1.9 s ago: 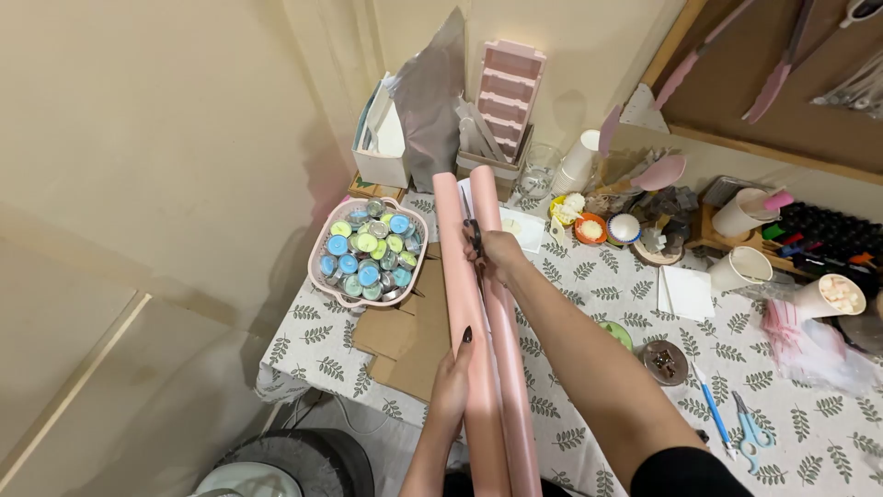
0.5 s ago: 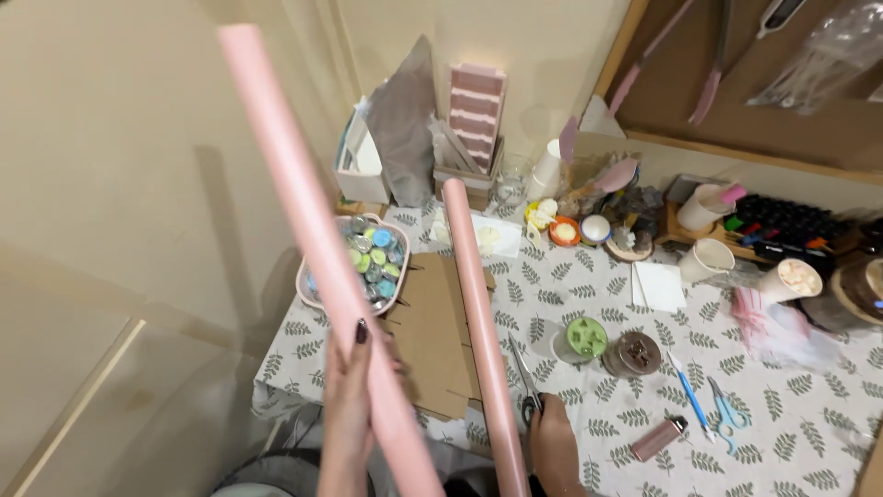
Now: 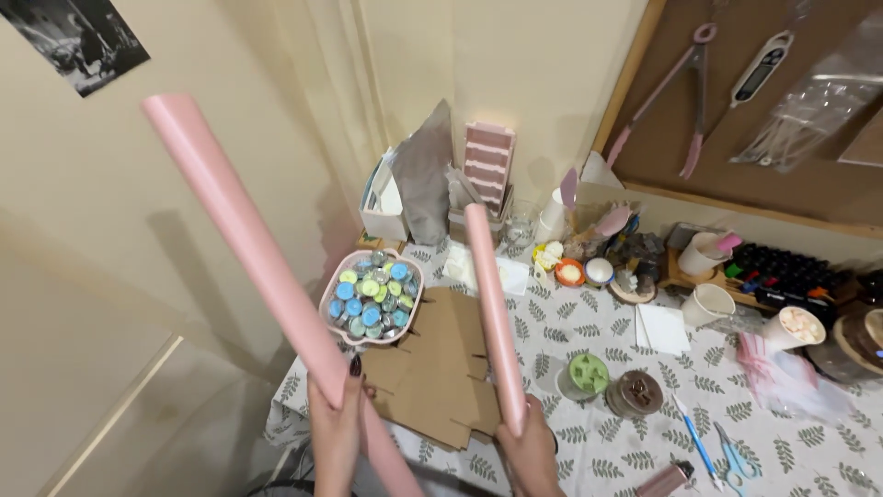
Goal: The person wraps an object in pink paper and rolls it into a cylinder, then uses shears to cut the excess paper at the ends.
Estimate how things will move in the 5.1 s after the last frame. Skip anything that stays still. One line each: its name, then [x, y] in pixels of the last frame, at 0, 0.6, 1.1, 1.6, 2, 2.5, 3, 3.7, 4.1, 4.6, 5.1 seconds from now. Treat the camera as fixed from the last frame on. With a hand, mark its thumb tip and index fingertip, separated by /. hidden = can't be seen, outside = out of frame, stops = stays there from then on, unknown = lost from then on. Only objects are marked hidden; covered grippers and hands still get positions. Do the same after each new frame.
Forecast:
pink wrapping paper roll: [297, 318] [305, 313] [259, 330] [288, 256] [417, 90] [538, 48] [729, 135] outside outside [793, 181] [689, 188]
pink wrapping paper roll: [502, 352] [674, 343] [716, 398] [733, 375] [763, 371] stops
black-handled scissors: [549, 418] [572, 415] stops
left hand: [355, 371]/[344, 361] [357, 374]/[341, 363] [310, 384]/[284, 377] [297, 311]/[288, 296] [411, 119]/[409, 71] [541, 63]/[560, 15] [674, 140]/[722, 97] [727, 160]/[725, 138] [705, 168]/[698, 156] [651, 184]/[630, 166] [551, 161]/[545, 157]
right hand: [504, 424]/[526, 395] [689, 398]/[700, 354] [700, 419]/[703, 375] [640, 360]/[638, 341] [640, 313]/[639, 299] [784, 215]/[810, 186] outside outside [867, 189]/[880, 176] [816, 203]/[830, 179] [737, 219]/[747, 202]

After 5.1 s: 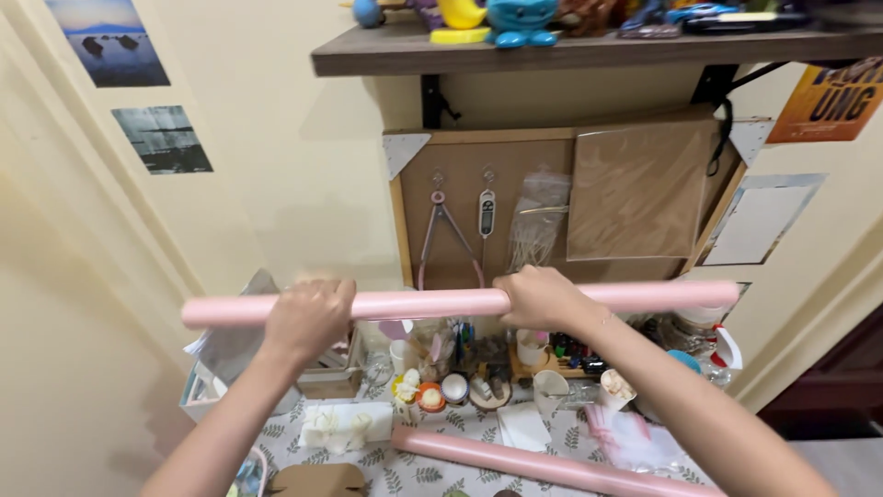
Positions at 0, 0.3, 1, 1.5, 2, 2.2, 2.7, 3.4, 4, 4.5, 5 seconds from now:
pink wrapping paper roll: [462, 304] [442, 320] [405, 342] [391, 384] [379, 385] [361, 398] [343, 395] [322, 378] [321, 386] [336, 439] [347, 440]
left hand: [343, 310]/[338, 307] [363, 353]/[346, 326] [376, 364]/[363, 332] [409, 396]/[398, 370] [381, 395]/[388, 368] [374, 394]/[381, 374] [373, 396]/[378, 378] [296, 380]/[295, 366] [296, 388]/[299, 377] [321, 464]/[340, 429] [350, 472]/[365, 450]
right hand: [504, 321]/[506, 304] [464, 331]/[478, 307] [448, 362]/[460, 350] [444, 398]/[437, 370] [437, 397]/[431, 373] [429, 401]/[417, 373] [419, 411]/[408, 370] [587, 324]/[566, 324] [573, 343]/[563, 347] [588, 338]/[578, 335] [626, 326]/[618, 320]

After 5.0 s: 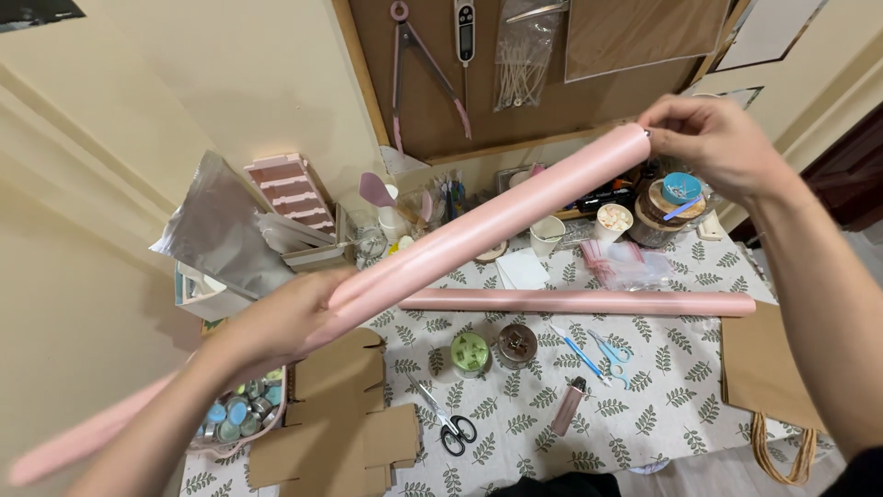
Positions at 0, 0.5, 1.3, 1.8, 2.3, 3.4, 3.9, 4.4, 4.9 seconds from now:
pink wrapping paper roll: [352, 297] [346, 260] [352, 301] [352, 313] [375, 347] [336, 308] [370, 337] [402, 357] [393, 270]
left hand: [361, 324]/[373, 304] [340, 272]/[324, 244] [337, 332]/[338, 332] [353, 326]/[336, 307] [361, 384]/[355, 390] [378, 310]/[328, 305] [379, 346]/[362, 361] [386, 340]/[373, 408] [441, 265]/[398, 260]
right hand: [648, 138]/[637, 134] [657, 149]/[635, 147] [631, 165]/[616, 166] [637, 204]/[626, 206] [661, 181]/[645, 177] [628, 200]/[620, 206] [638, 184]/[634, 186] [668, 157]/[656, 159] [539, 207]/[517, 210]

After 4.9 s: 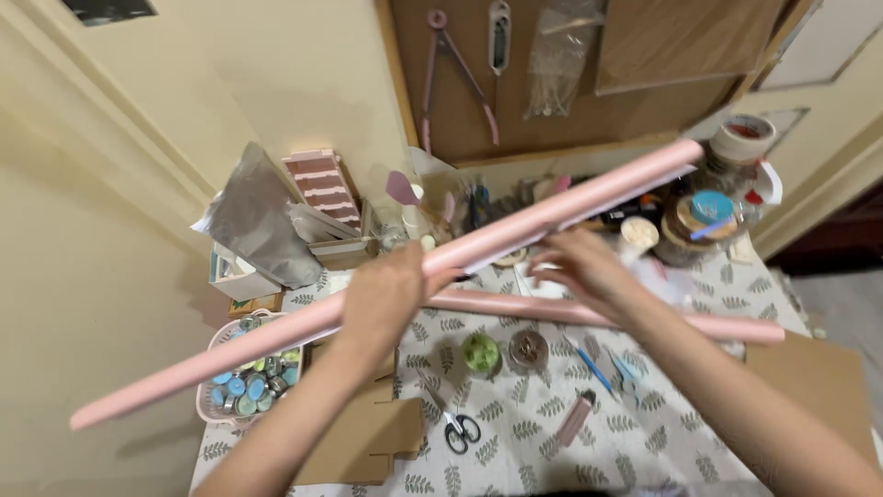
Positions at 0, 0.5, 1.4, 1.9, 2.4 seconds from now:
pink wrapping paper roll: [407, 276] [542, 242] [797, 96] [777, 65] [877, 3]
left hand: [453, 275]/[412, 267] [494, 277]/[478, 297] [736, 135]/[679, 133] [778, 91]/[713, 86] [774, 57]/[740, 29]
right hand: [555, 226]/[534, 228] [611, 214]/[599, 202] [855, 70]/[828, 74] [839, 40]/[824, 47] outside

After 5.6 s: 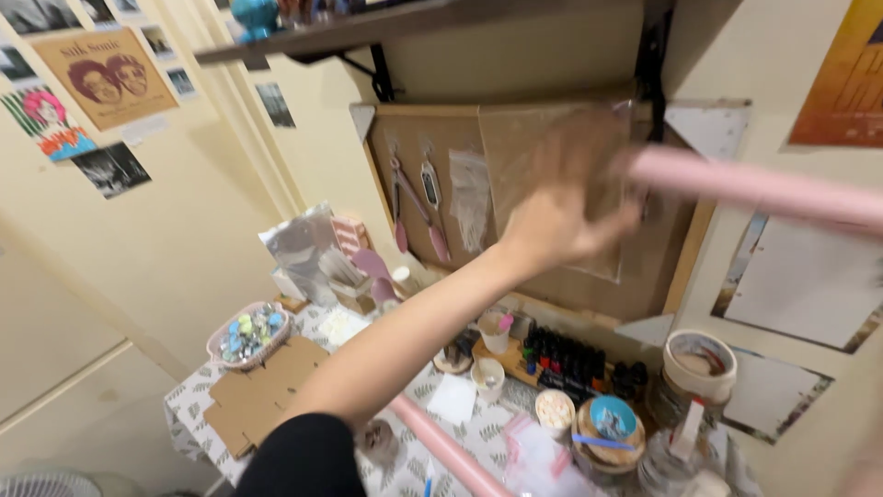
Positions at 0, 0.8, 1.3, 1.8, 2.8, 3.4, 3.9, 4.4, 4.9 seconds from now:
pink wrapping paper roll: [786, 191] [347, 381] [306, 398] [293, 381] [283, 347] [312, 332] [240, 358] [232, 347] [255, 342]
left hand: [636, 208]/[614, 122] [259, 409]/[252, 398] [269, 417]/[271, 438] [273, 386]/[290, 366] [279, 317]/[283, 300] [278, 299]/[273, 283] [270, 351]/[268, 329] [264, 350]/[261, 328] [274, 347]/[272, 323]
right hand: [852, 217]/[849, 216] [488, 348]/[509, 332] [387, 363]/[395, 352] [335, 392]/[339, 389] [297, 417]/[298, 422] [382, 406]/[380, 421] [295, 351]/[297, 331] [280, 343]/[284, 330] [280, 347]/[298, 335]

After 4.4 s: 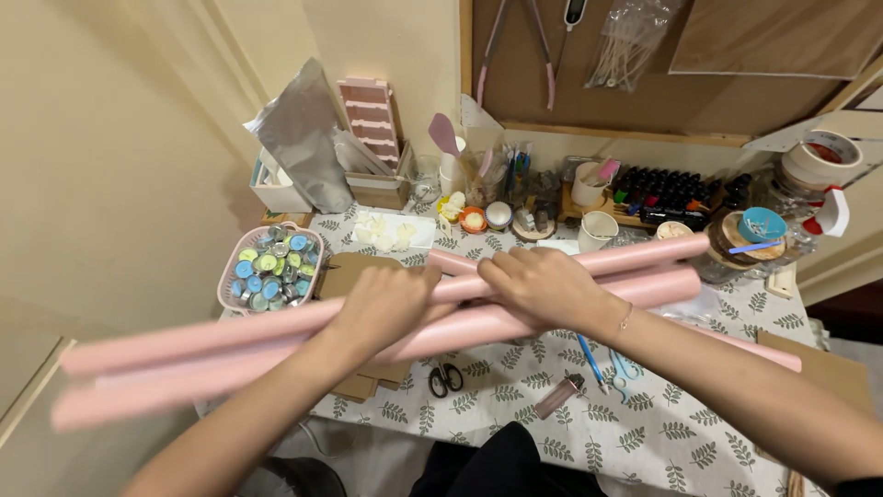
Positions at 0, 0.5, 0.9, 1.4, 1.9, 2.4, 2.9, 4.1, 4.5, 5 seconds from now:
pink wrapping paper roll: [407, 320] [422, 303] [425, 303] [469, 301] [472, 289] [463, 292] [456, 271] [471, 260] [486, 263] [450, 263]
left hand: [452, 309]/[425, 283] [447, 301]/[424, 272] [450, 305]/[427, 277] [466, 300]/[445, 273] [474, 293]/[448, 268] [473, 289]/[443, 265] [465, 273]/[445, 259] [476, 281]/[444, 252] [482, 284]/[445, 256] [444, 282]/[432, 261]
right hand: [495, 293]/[498, 277] [482, 298]/[500, 277] [491, 293]/[507, 273] [513, 288]/[519, 275] [509, 298]/[526, 280] [510, 296]/[517, 278] [509, 275]/[520, 256] [507, 287]/[524, 264] [517, 272]/[529, 252] [534, 265]/[538, 227]

